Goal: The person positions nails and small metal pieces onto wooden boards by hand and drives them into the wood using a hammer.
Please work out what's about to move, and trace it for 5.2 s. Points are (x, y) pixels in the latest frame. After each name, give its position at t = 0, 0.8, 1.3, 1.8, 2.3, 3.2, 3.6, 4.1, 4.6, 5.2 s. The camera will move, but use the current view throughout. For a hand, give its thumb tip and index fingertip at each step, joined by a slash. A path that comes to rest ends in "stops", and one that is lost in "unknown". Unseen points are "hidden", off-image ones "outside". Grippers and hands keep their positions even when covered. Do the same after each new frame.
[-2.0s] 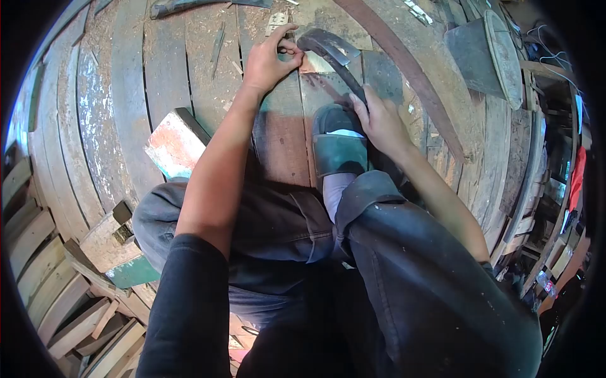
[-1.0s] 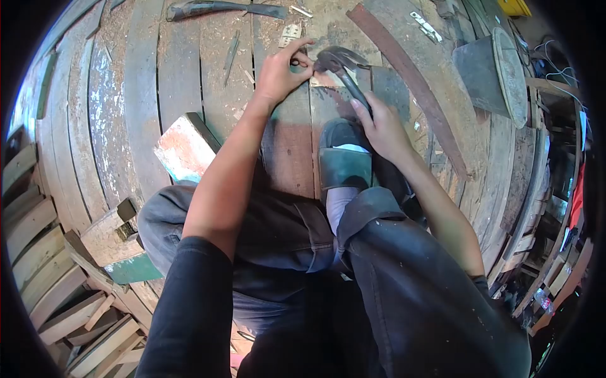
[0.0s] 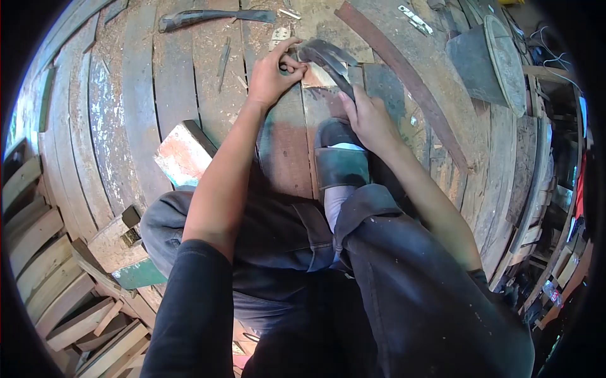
claw hammer with dark handle: (333, 73) (334, 76) (336, 71) (339, 70) (329, 80) (338, 72) (333, 80) (342, 80) (344, 80) (330, 77)
right hand: (341, 95)/(350, 96) (342, 100)/(352, 98) (340, 97)/(350, 98) (342, 96)/(353, 96) (334, 102)/(346, 101) (339, 96)/(349, 89) (338, 99)/(346, 96) (349, 104)/(358, 105) (348, 102)/(356, 102) (336, 96)/(345, 94)

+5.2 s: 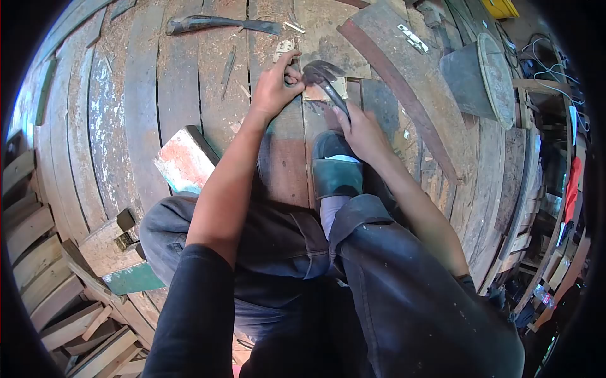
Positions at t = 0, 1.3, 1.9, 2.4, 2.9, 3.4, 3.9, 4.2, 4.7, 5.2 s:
claw hammer with dark handle: (331, 92) (360, 114) stops
left hand: (304, 83)/(300, 52) (303, 83)/(307, 57) (304, 84)/(308, 61) (306, 83)/(306, 61) (308, 82)/(307, 62) (306, 81)/(309, 60) (310, 82)/(306, 65) (309, 83)/(308, 63) (306, 84)/(307, 71) (306, 83)/(312, 65)
right hand: (337, 109)/(344, 108) (361, 134)/(366, 133) stops

